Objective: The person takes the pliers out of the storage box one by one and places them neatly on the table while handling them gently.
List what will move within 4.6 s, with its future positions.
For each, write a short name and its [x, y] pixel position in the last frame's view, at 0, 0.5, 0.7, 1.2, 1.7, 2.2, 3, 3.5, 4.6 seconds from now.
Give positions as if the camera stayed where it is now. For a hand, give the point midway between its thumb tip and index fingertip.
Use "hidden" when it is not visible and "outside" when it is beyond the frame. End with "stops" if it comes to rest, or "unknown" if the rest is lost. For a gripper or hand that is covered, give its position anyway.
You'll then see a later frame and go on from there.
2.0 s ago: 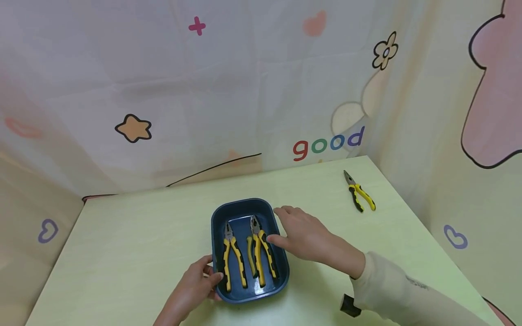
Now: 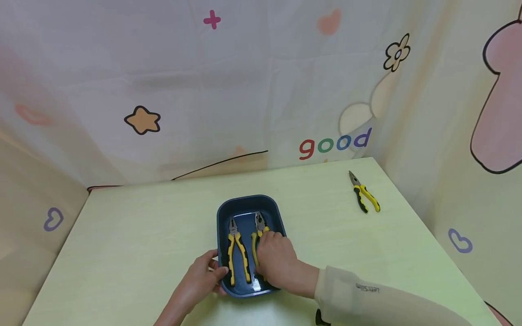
right hand: [265, 250] [266, 252] [266, 248] [263, 245] [261, 241] [262, 244] [259, 240] [254, 236] [264, 224]

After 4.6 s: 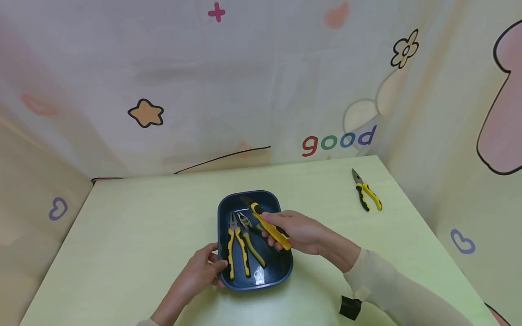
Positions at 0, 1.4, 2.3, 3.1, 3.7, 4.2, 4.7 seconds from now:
yellow and black combination pliers: [266, 222] [282, 194] [305, 176] [331, 162] [348, 155] [357, 152] [362, 151]
right hand: [264, 219] [282, 197] [302, 180] [325, 163] [340, 156] [348, 154] [352, 154]

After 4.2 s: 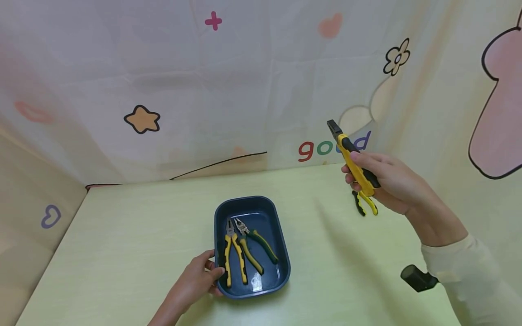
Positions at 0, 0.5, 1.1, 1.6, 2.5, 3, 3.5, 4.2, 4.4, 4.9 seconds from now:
yellow and black combination pliers: [352, 158] [357, 157] [360, 159] [362, 161] [360, 166] [358, 169] [356, 174] [351, 177] [350, 177] [345, 179]
right hand: [343, 160] [347, 159] [348, 160] [350, 161] [349, 165] [346, 168] [344, 175] [342, 175] [342, 174] [338, 179]

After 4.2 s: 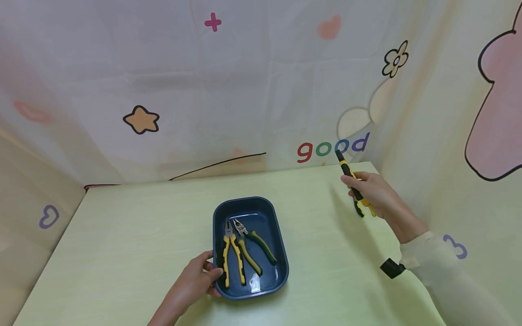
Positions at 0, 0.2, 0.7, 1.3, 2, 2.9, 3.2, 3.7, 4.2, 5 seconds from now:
yellow and black combination pliers: [350, 178] [348, 178] [343, 180] [338, 185] [336, 190] stops
right hand: [340, 176] [341, 175] [336, 180] [331, 188] [332, 191] [331, 196] stops

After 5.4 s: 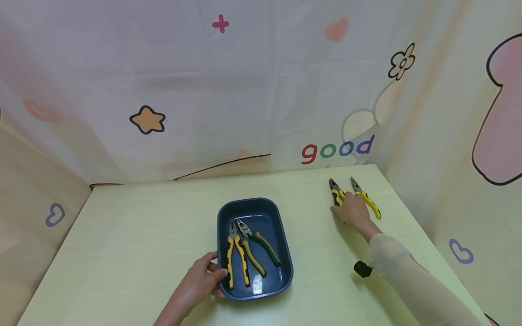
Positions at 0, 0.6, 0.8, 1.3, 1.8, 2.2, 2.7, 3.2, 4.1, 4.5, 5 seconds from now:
right hand: [336, 202] [335, 202] [336, 202] [336, 202] [337, 203] [337, 204] [337, 204] [332, 205] [298, 203] [284, 209] [272, 215]

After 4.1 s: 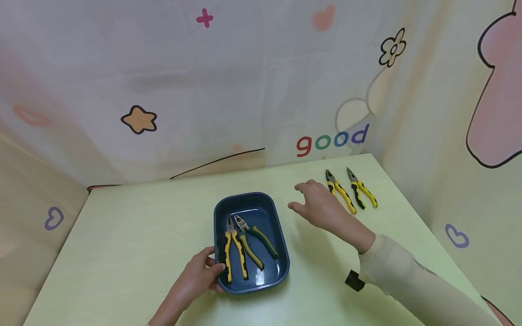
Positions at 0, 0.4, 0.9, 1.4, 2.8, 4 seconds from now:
right hand: [293, 196] [279, 202] [266, 208] [253, 218] [241, 259] [238, 256]

